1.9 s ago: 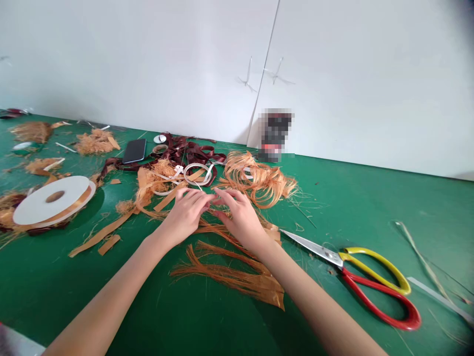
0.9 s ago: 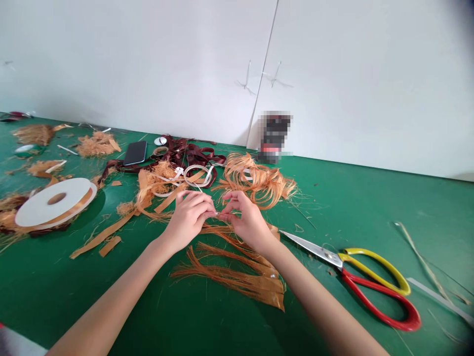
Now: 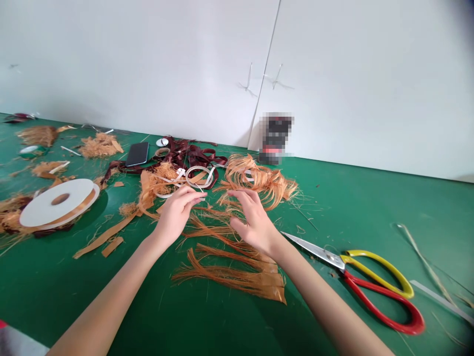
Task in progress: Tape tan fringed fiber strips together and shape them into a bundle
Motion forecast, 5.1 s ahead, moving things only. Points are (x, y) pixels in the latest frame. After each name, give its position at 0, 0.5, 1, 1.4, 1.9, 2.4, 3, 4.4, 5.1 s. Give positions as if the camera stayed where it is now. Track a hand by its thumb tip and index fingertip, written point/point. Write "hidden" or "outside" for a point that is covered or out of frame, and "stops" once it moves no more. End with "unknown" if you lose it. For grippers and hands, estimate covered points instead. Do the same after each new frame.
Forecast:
small white tape piece: hidden hidden (217, 212) (217, 208) (217, 204) (222, 200) (243, 191) (256, 215) (251, 193)
left hand: (200, 197)/(208, 196) (215, 207)/(215, 212) (216, 211)/(211, 215) (207, 201)/(204, 205) (215, 204)/(214, 207) (221, 210)/(219, 206) (176, 186)/(176, 171) (202, 193)/(204, 186) (201, 172)/(202, 180)
right hand: (233, 218)/(226, 196) (215, 215)/(212, 194) (227, 218)/(219, 216) (236, 220)/(223, 218) (221, 203)/(220, 202) (225, 199)/(223, 203) (248, 190)/(249, 193) (258, 209)/(262, 216) (251, 193)/(252, 199)

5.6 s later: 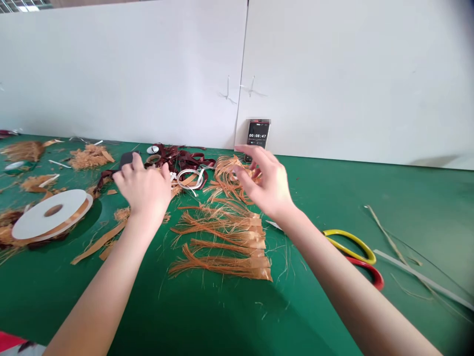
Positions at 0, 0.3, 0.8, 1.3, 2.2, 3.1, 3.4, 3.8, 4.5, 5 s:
tan fiber bundle on wire: (230, 176) (230, 176) (230, 176) (230, 176) (230, 176) (230, 176) (230, 176) (230, 176) (230, 176) (242, 158)
left hand: (163, 167)/(156, 166) (162, 185)/(163, 168) (205, 208)/(209, 205) (174, 194)/(183, 180) (147, 187)/(149, 174) (251, 244)/(248, 239) (252, 249)/(246, 242) (254, 247)/(247, 239) (233, 219)/(245, 223) (243, 206)/(256, 204)
right hand: (238, 168)/(232, 150) (264, 212)/(261, 193) (255, 231)/(254, 209) (256, 232)/(260, 205) (266, 224)/(259, 205) (263, 232)/(260, 204) (270, 224)/(269, 200) (292, 206)/(293, 206) (286, 206)/(283, 203) (291, 185)/(284, 180)

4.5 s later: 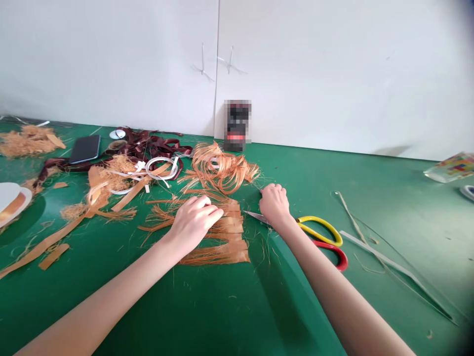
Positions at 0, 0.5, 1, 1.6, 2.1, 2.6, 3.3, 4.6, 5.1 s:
tan fiber bundle on wire: (221, 168) (215, 142) (165, 101) (143, 113) (170, 127) (203, 155) (210, 172) stops
row of tan fringed strips: (220, 232) (220, 232) (220, 232) (220, 232) (220, 232) (220, 232) (220, 232) (214, 225) (212, 224)
left hand: (207, 210)/(221, 214) (214, 197)/(229, 193) (214, 141)/(230, 142) (183, 138)/(187, 130) (200, 142)/(197, 134) (224, 181)/(225, 171) (239, 188)/(239, 188) (233, 195)/(229, 176) (232, 193)/(230, 178)
right hand: (264, 194)/(262, 192) (269, 172)/(261, 167) (219, 158)/(217, 162) (190, 180)/(193, 178) (219, 193)/(219, 192) (243, 226)/(240, 224) (243, 246)/(233, 243) (259, 235)/(244, 228) (258, 239)/(257, 230)

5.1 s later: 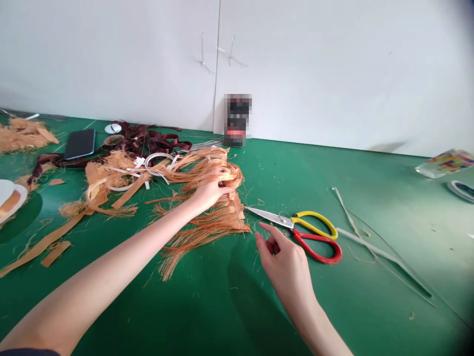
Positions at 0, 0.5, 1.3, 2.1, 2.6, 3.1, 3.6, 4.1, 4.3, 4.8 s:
tan fiber bundle on wire: (210, 167) (211, 170) (206, 174) (198, 176) (198, 178) (198, 178) (197, 179) (191, 180) (194, 181) (199, 177)
row of tan fringed strips: (213, 220) (215, 220) (207, 218) (203, 233) (195, 235) (195, 235) (179, 226) (169, 224) stops
left hand: (233, 189)/(231, 174) (220, 194)/(223, 186) (175, 228)/(188, 231) (219, 250)/(216, 227) (185, 181)/(191, 186) (146, 169)/(148, 155) (198, 251)/(211, 234) (187, 245)/(193, 238) (192, 246)/(196, 240) (182, 242)/(189, 247)
right hand: (259, 234)/(257, 226) (246, 239)/(241, 236) (246, 213)/(253, 207) (217, 195)/(217, 199) (226, 166)/(225, 176) (228, 225)/(233, 233) (238, 230)/(218, 224) (203, 216)/(200, 221) (202, 218)/(203, 225) (198, 218)/(200, 213)

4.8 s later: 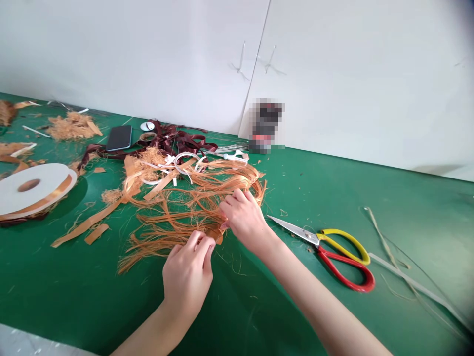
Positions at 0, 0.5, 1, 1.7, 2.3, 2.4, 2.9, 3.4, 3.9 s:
tan fiber bundle on wire: (230, 182) (231, 182) (228, 184) (230, 188) (230, 187) (230, 187) (226, 185) (221, 188) (230, 190)
row of tan fringed strips: (191, 223) (191, 221) (191, 216) (196, 225) (199, 227) (199, 227) (200, 225) (193, 223) (194, 220)
left hand: (207, 243)/(212, 248) (196, 247)/(220, 242) (207, 247)/(220, 245) (202, 244)/(209, 251) (202, 246)/(208, 249) (202, 246)/(208, 249) (202, 246)/(208, 250) (202, 248)/(209, 254) (200, 250)/(214, 249)
right hand: (221, 220)/(223, 216) (222, 222)/(224, 211) (254, 202)/(251, 202) (233, 225)/(226, 227) (234, 229)/(228, 229) (232, 228)/(229, 230) (226, 218)/(230, 217) (236, 199)/(242, 187) (263, 205)/(264, 212)

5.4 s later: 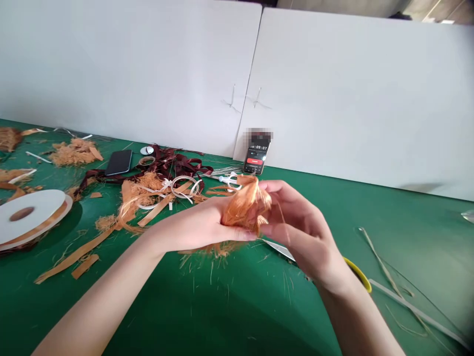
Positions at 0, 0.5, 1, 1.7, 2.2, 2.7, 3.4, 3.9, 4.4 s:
tan fiber bundle on wire: (246, 208) (248, 218) (273, 224) (227, 214) (218, 234) (231, 224) (220, 233) (228, 199) (231, 199)
left hand: (257, 230)/(261, 221) (264, 216)/(267, 233) (245, 215)/(250, 235) (239, 203)/(237, 207) (219, 187)/(218, 197) (233, 290)/(249, 276) (237, 219)/(237, 198) (241, 243)/(254, 228) unknown
right hand: (260, 221)/(254, 195) (296, 221)/(288, 164) (335, 222)/(332, 207) (304, 200)/(305, 205) (298, 212)/(288, 219) (293, 206)/(281, 208) (291, 201)/(276, 201) (306, 192)/(293, 188) (323, 186)/(305, 184)

